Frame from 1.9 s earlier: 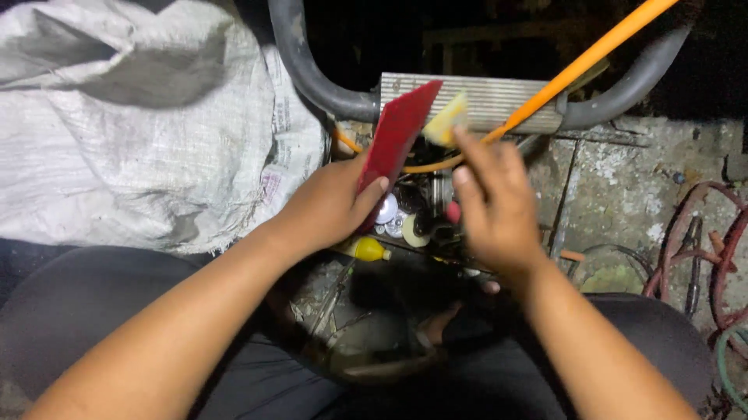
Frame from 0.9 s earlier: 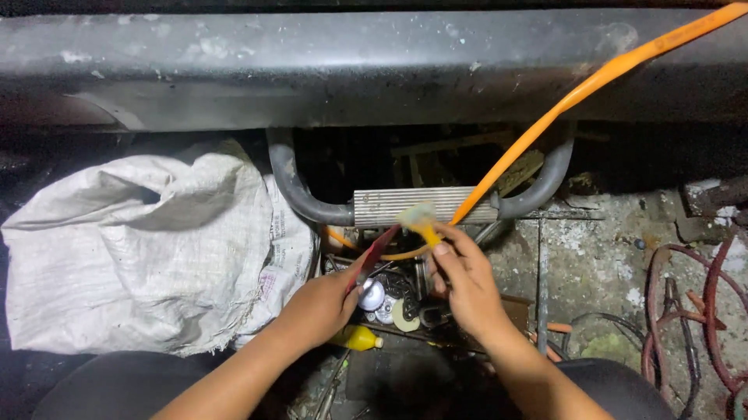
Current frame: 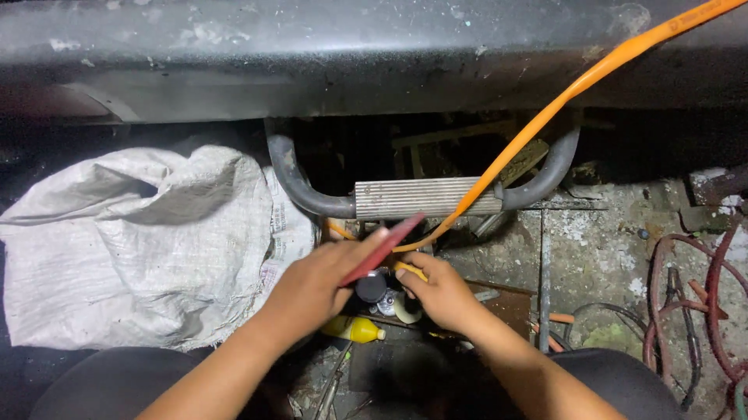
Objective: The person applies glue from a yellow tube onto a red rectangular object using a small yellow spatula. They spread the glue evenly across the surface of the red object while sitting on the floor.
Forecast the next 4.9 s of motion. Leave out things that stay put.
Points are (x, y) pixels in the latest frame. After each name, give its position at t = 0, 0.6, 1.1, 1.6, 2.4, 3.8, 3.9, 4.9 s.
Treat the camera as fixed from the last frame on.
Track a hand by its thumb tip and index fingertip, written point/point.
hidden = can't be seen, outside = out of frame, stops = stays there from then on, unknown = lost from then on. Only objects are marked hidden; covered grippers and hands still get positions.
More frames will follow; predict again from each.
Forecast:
red rectangular plastic sheet: (372, 257) (363, 276) (343, 224) (370, 263) (357, 249) (331, 212) (344, 213) (357, 277)
small yellow spatula: (402, 267) (396, 240) (393, 273) (445, 213) (388, 237) (391, 264) (399, 270) (384, 234)
left hand: (341, 288)/(378, 232) (368, 278)/(373, 266) (330, 260)/(344, 210) (351, 292)/(375, 248) (358, 254)/(366, 241) (337, 239)/(333, 215) (333, 250)/(338, 208) (360, 266)/(367, 246)
right hand: (400, 271)/(391, 263) (412, 266)/(406, 231) (403, 277)/(394, 265) (459, 232)/(444, 217) (407, 271)/(393, 241) (409, 285)/(395, 262) (411, 287)/(398, 267) (400, 266)/(391, 237)

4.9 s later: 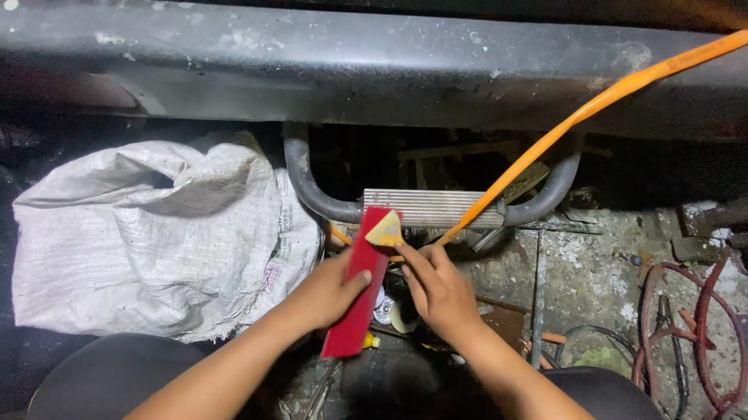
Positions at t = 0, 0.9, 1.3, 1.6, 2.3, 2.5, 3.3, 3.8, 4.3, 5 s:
red rectangular plastic sheet: (363, 280) (373, 255) (361, 291) (328, 212) (390, 277) (380, 303) (368, 264) (384, 299) (370, 246) (399, 269)
small yellow spatula: (393, 240) (434, 231) (415, 235) (373, 279) (463, 221) (500, 207) (411, 277) (465, 226) (392, 252) hidden
left hand: (368, 270)/(375, 251) (353, 281)/(379, 237) (371, 278)/(374, 263) (332, 229)/(336, 225) (374, 296)/(401, 262) (380, 315)/(393, 302) (362, 275)/(371, 241) (373, 317)/(384, 311) (369, 257)/(374, 258) (354, 282)/(390, 246)
right hand: (406, 273)/(400, 244) (455, 245)/(434, 238) (424, 270)/(423, 239) (391, 304)/(380, 283) (487, 235)/(466, 219) (514, 234)/(508, 208) (400, 275)/(389, 269) (483, 242)/(463, 228) (414, 285)/(405, 258) (411, 279)/(393, 274)

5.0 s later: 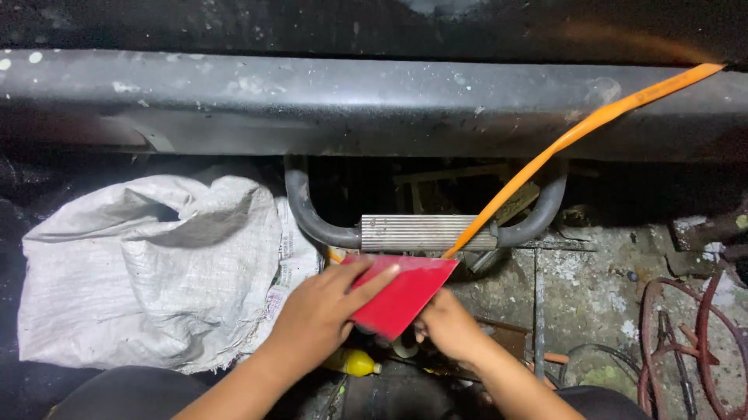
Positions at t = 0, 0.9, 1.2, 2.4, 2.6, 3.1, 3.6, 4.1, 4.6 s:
red rectangular plastic sheet: (395, 292) (320, 231) (347, 253) (338, 267) (358, 285) (370, 309) (351, 256) (378, 281) (373, 287)
small yellow spatula: hidden (397, 348) (389, 301) (394, 331) (419, 309) (500, 237) (398, 342) (399, 296) (477, 235)
left hand: (352, 306)/(386, 269) (329, 251)/(332, 263) (342, 287)/(347, 269) (342, 283)/(348, 259) (344, 301)/(366, 260) (373, 306)/(378, 287) (352, 275)/(356, 284) (341, 309)/(378, 262) (359, 315)/(374, 277)
right hand: (408, 300)/(391, 297) (405, 348)/(387, 332) (398, 312)/(390, 293) (396, 335)/(393, 327) (392, 312)/(386, 312) (507, 263)/(502, 238) (400, 353)/(396, 343) (408, 295)/(395, 292) (490, 262)/(481, 237)

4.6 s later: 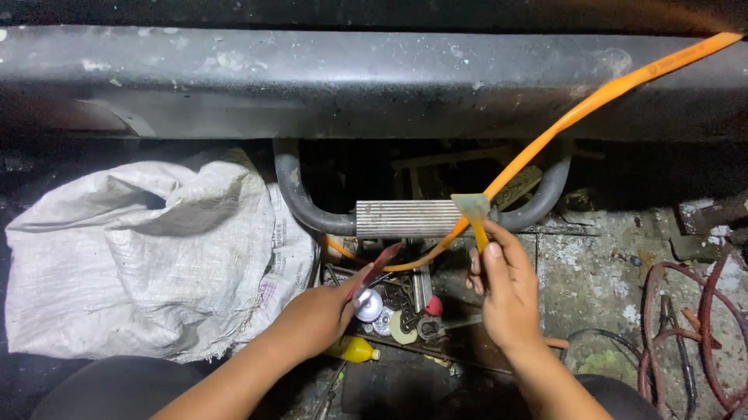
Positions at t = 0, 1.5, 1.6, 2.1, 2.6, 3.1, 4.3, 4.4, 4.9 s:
red rectangular plastic sheet: (369, 275) (366, 280) (365, 266) (329, 235) (400, 318) (373, 292) (317, 241) (329, 250) (383, 331)
small yellow spatula: (477, 222) (450, 237) (399, 259) (382, 307) (501, 226) (454, 278) (408, 268) stops
left hand: (355, 305)/(371, 265) (366, 289)/(370, 255) (363, 280)/(367, 264) (334, 273)/(330, 288) (359, 318)/(402, 302) (349, 282)/(374, 274) (329, 257)/(337, 249) (341, 267)/(350, 264) (385, 331)/(390, 332)
right hand: (491, 250)/(481, 224) (453, 270)/(451, 234) (421, 284)/(410, 251) (390, 310)/(381, 300) (500, 250)/(490, 242) (411, 306)/(447, 313) (416, 271)/(407, 274) (412, 273)/(404, 278) (416, 276)/(411, 273)

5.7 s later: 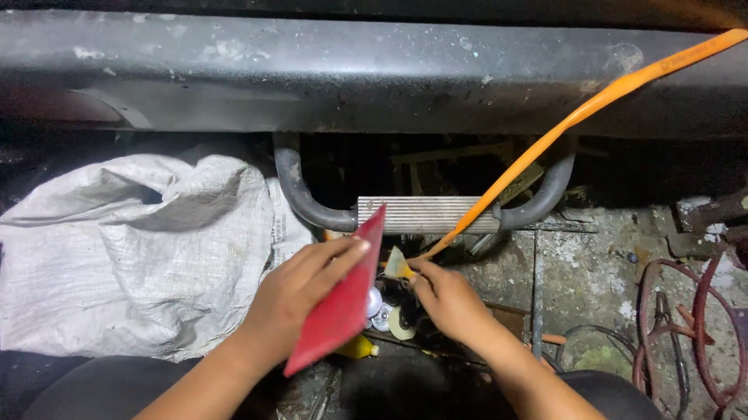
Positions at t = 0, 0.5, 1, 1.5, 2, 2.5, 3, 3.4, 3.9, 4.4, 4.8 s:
red rectangular plastic sheet: (342, 292) (375, 289) (336, 256) (348, 309) (374, 294) (304, 241) (354, 298) (380, 318) (346, 255) (289, 251) (373, 298)
small yellow spatula: (406, 271) (446, 276) (389, 293) (395, 280) (459, 260) (405, 302) (403, 278) (454, 256) (390, 291) (400, 281) (448, 261)
left hand: (347, 294)/(360, 246) (365, 318)/(377, 295) (351, 275)/(349, 301) (357, 309)/(368, 255) (365, 320)/(373, 307) (324, 263)/(332, 245) (357, 305)/(361, 287) (363, 338)/(373, 313) (358, 273)/(358, 279) (322, 277)/(322, 271) (353, 326)/(369, 292)
right hand: (412, 281)/(403, 265) (453, 299)/(438, 269) (404, 318)/(393, 290) (407, 285)/(391, 273) (467, 284)/(460, 254) (422, 315)/(406, 295) (416, 282)/(402, 273) (470, 272)/(453, 250) (417, 319)/(399, 292) (407, 288)/(401, 275) (463, 270)/(443, 253)

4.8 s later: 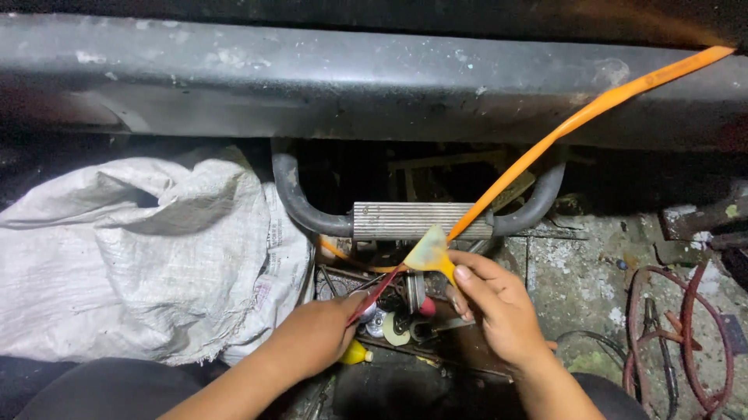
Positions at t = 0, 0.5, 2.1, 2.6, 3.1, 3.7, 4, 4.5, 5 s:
red rectangular plastic sheet: (368, 301) (361, 291) (335, 251) (319, 283) (369, 311) (348, 269) (268, 241) (364, 290) (368, 288)
small yellow spatula: (443, 264) (406, 262) (389, 263) (398, 275) (432, 273) (389, 272) (414, 302) (398, 280) (471, 257)
left hand: (349, 328)/(365, 294) (364, 297)/(355, 313) (350, 267)/(360, 270) (330, 285)/(336, 248) (355, 331)/(376, 290) (359, 286)/(357, 295) (302, 264)/(312, 249) (349, 320)/(372, 262) (362, 317)/(374, 292)
right hand: (458, 273)/(438, 256) (422, 291)/(415, 259) (402, 293)/(392, 264) (407, 284)/(399, 268) (444, 289)/(428, 268) (422, 306)/(397, 269) (427, 312)/(409, 301) (416, 290)/(396, 270) (472, 284)/(471, 249)

